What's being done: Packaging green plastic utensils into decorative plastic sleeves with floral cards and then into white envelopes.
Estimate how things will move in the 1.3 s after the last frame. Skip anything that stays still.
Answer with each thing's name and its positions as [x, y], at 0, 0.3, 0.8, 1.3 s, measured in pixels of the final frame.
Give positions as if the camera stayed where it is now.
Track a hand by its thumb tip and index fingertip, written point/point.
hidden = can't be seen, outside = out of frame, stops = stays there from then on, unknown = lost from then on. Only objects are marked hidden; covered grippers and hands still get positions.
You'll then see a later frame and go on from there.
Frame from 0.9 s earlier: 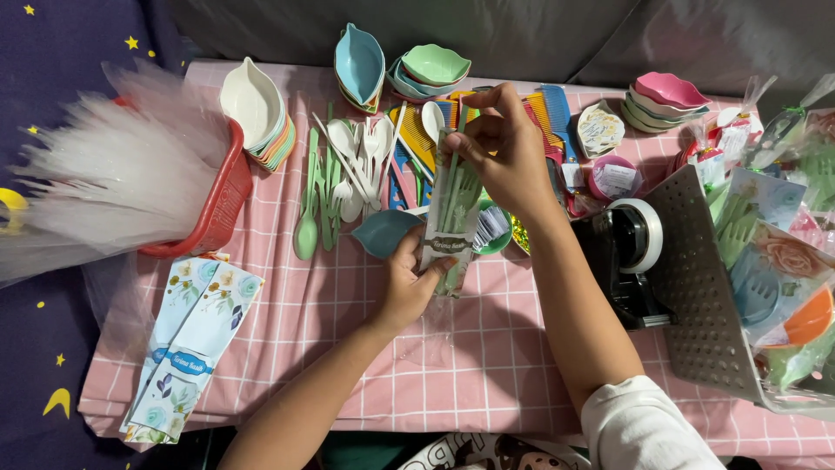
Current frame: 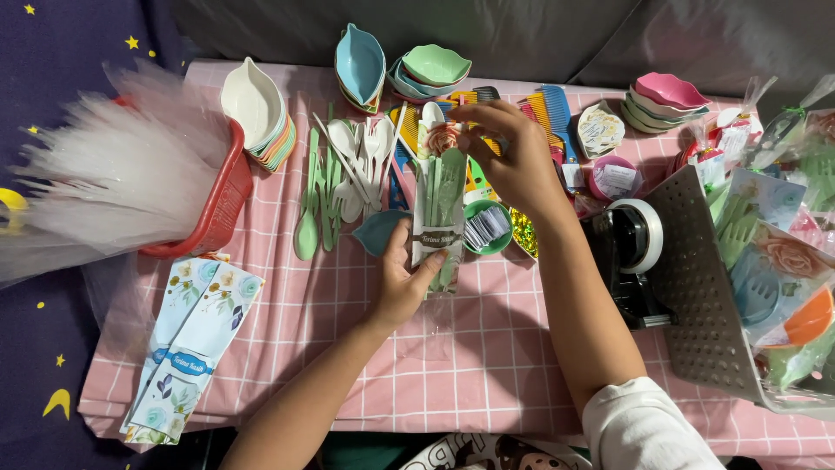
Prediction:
right hand: [456, 140]/[445, 116] [447, 154]/[437, 131] [448, 143]/[436, 122] [453, 161]/[440, 149]

